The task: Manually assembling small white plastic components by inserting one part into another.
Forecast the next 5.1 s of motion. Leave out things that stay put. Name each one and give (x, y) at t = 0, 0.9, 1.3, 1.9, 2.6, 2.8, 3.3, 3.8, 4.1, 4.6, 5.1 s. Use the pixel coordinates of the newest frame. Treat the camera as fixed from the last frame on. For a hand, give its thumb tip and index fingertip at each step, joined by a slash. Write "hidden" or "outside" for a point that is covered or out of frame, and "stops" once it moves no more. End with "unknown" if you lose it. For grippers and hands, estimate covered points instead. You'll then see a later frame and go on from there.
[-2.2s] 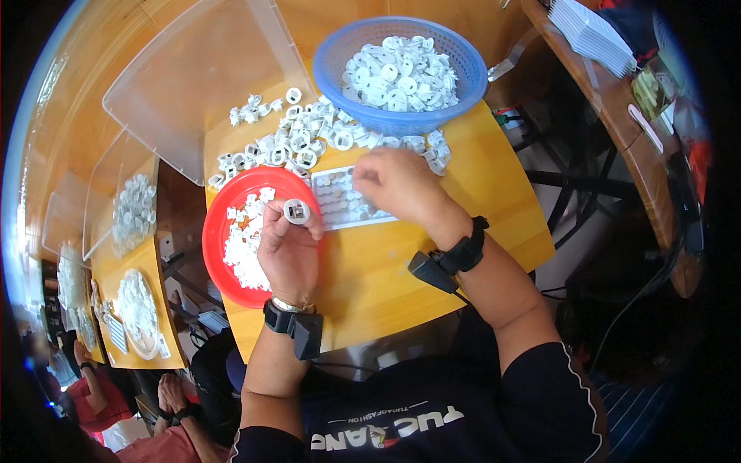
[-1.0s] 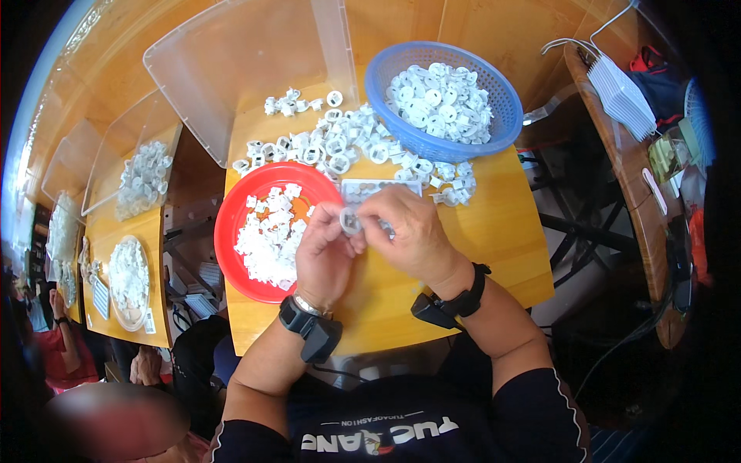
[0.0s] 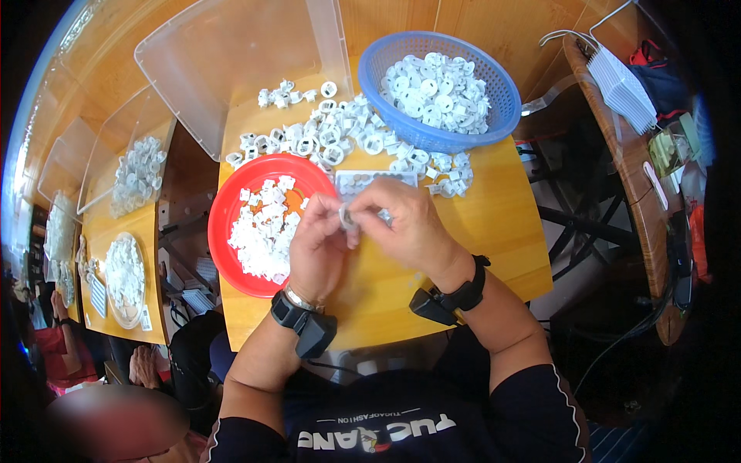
round white plastic housing: (346, 216) (343, 215) (344, 218) (343, 218) (337, 209) (337, 211) (338, 210) (221, 278) (255, 328) (267, 319) (270, 310)
left hand: (336, 216)/(340, 211) (330, 212)/(337, 209) (333, 216)/(338, 209) (330, 217)/(336, 210) (325, 213)/(329, 202) (329, 215)/(333, 206) (325, 212)/(329, 205) (208, 289)/(211, 273) (244, 334)/(247, 324) (255, 322)/(259, 315) (259, 312)/(261, 307)
right hand: (363, 213)/(364, 208) (351, 216)/(350, 210) (351, 211)/(355, 211) (349, 217)/(353, 218) (343, 224)/(346, 206) (345, 225)/(351, 206) (354, 214)/(357, 192) (340, 220)/(343, 212) (317, 251)/(324, 241) (326, 236)/(329, 235) (326, 221)/(333, 218)

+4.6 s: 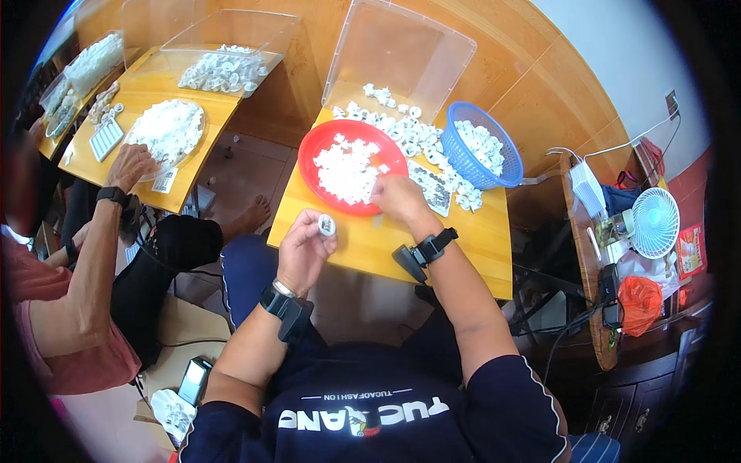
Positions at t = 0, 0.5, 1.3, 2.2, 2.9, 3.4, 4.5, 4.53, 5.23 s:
round white plastic housing: (326, 226) (329, 222) (320, 232) (363, 285) (375, 289) (373, 290) (385, 298) (385, 298) (365, 279)
small white plastic cover: hidden hidden (380, 194) (383, 267) (382, 277) (395, 291) hidden hidden hidden
left hand: (315, 224)/(319, 220) (317, 220)/(321, 217) (308, 231)/(315, 225) (347, 287)/(359, 278) (359, 289)/(371, 282) (358, 289)/(369, 285) (374, 296)/(378, 284) (374, 295)/(379, 285) (360, 281)/(366, 269)
right hand: (378, 198)/(377, 199) (381, 188)/(384, 190) (390, 192)/(381, 190) (386, 261)/(375, 254) (384, 279)/(377, 266) (398, 287)/(395, 280) (399, 292)/(398, 287) (398, 293)/(397, 286) (381, 284)/(381, 277)

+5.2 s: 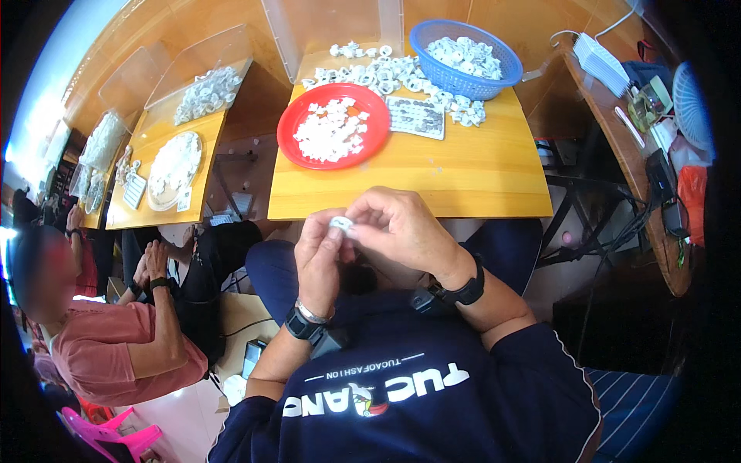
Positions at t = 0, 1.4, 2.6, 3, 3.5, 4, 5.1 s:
red plate of white plastic covers: (333, 125) (333, 125) (330, 127) (327, 143) (324, 167) (325, 158) (325, 158)
white tray of button batteries: (415, 118) (415, 118) (410, 116) (417, 135) (420, 153) stops
left hand: (338, 228)/(345, 215) (333, 239)/(333, 225) (339, 184)/(335, 163) (335, 199)/(331, 181) (319, 225)/(317, 207) (309, 202)/(300, 185) (320, 207)/(304, 188)
right hand: (355, 226)/(353, 219) (341, 236)/(342, 224) (421, 138)/(416, 136) (429, 160)/(427, 159) (410, 137)/(406, 128) (311, 100)/(310, 86) (341, 56)/(338, 46)

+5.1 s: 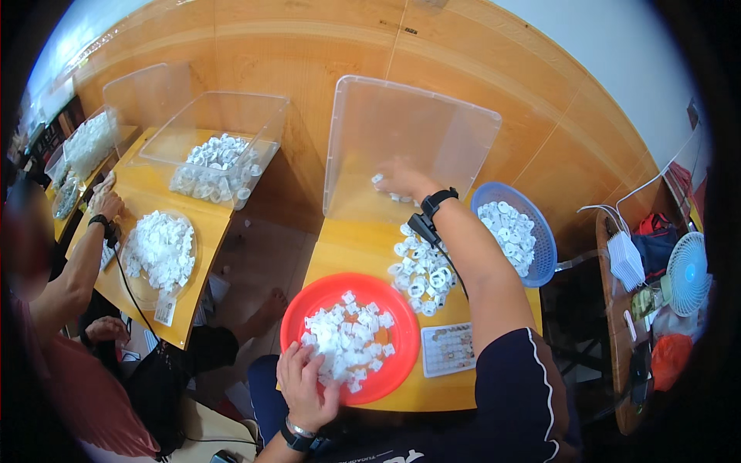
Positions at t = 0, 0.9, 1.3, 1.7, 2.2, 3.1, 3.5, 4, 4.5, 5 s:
small bunch of white plastic housings: (391, 188) (414, 237) hidden hidden hidden hidden hidden hidden hidden hidden
round white plastic housing: hidden hidden hidden (422, 334) (378, 427) (373, 444) (373, 442) (369, 433) (355, 427) (353, 433)
left hand: (334, 382)/(319, 360) (329, 371)/(319, 351) (321, 370)/(310, 347) (349, 386)/(356, 359) (343, 421)/(373, 411) (357, 448)/(381, 418) (359, 441)/(377, 417) (357, 435)/(367, 413) (340, 430)/(352, 417) (336, 437)/(351, 425)
right hand: (381, 185)/(379, 169) (411, 242)/(415, 233) (423, 249)/(428, 241) (419, 344)/(427, 312) (389, 427)/(380, 428) (373, 451)/(377, 436) (373, 448)/(374, 433) (371, 439)/(366, 425) (442, 340)/(442, 332) (442, 331)/(441, 330)

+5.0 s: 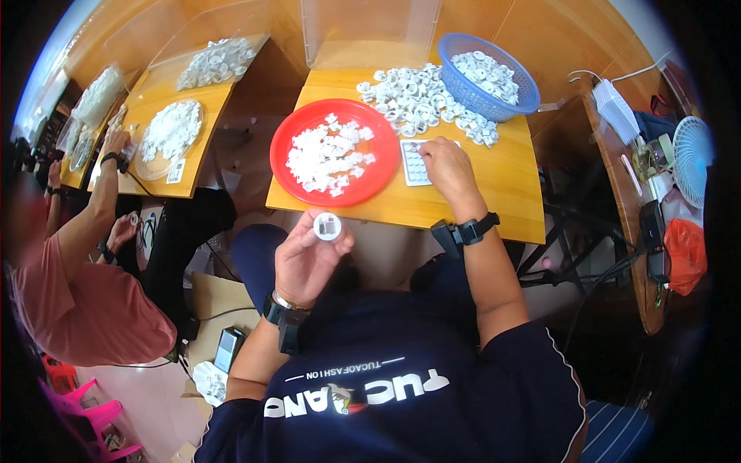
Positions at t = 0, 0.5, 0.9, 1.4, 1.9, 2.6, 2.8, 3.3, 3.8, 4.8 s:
round white plastic housing: (328, 227) (336, 228) (343, 233) (350, 246) (341, 236) (348, 241) stops
silver button battery: hidden (359, 216) (346, 231) hidden hidden hidden hidden hidden hidden hidden
left hand: (310, 230)/(326, 218) (320, 228)/(333, 219) (330, 233)/(337, 224) (341, 243)/(348, 239) (327, 237)/(339, 232) (332, 239)/(345, 232) (334, 241)/(346, 234) (337, 243)/(349, 234) (333, 236)/(341, 230) (338, 237)/(344, 233)
right hand: (426, 155)/(425, 156) (369, 215)/(369, 210) (355, 232)/(356, 226) (354, 245)/(360, 239) (414, 178)/(416, 176) (361, 243)/(361, 237) (361, 248)/(362, 243) (356, 248)/(364, 238) (357, 245)/(355, 240) (363, 243)/(366, 241)

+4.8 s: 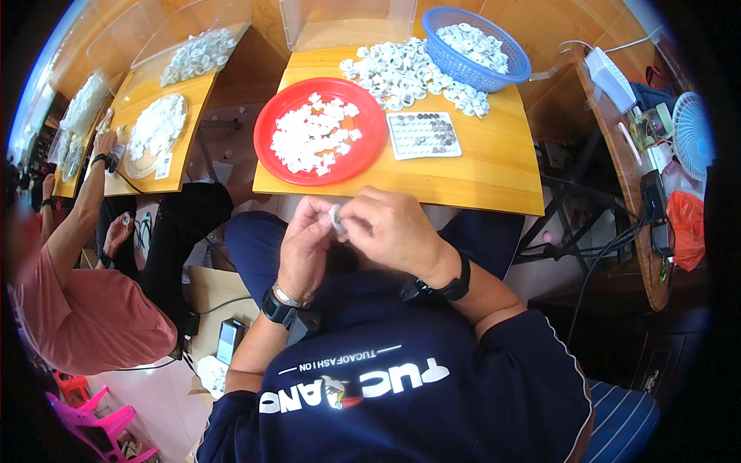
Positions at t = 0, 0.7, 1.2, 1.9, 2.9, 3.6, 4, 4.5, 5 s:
round white plastic housing: (337, 218) (338, 220) (343, 229) (328, 222) (324, 223) (307, 225) (318, 222) (324, 220) (327, 223)
silver button battery: hidden hidden hidden hidden hidden (342, 210) (325, 213) hidden hidden
left hand: (326, 214)/(332, 210) (329, 217)/(333, 211) (333, 224)/(339, 224) (312, 222)/(325, 216) (306, 222)/(320, 216) (288, 230)/(304, 217) (301, 221)/(311, 212) (308, 219)/(317, 213) (311, 219)/(323, 217)
right hand: (352, 220)/(354, 218) (352, 219)/(357, 219) (344, 226)/(349, 221) (428, 137)/(427, 133) (413, 134)/(414, 133) (349, 214)/(343, 204) (335, 214)/(330, 206) (340, 221)/(334, 218) (343, 221)/(339, 218)

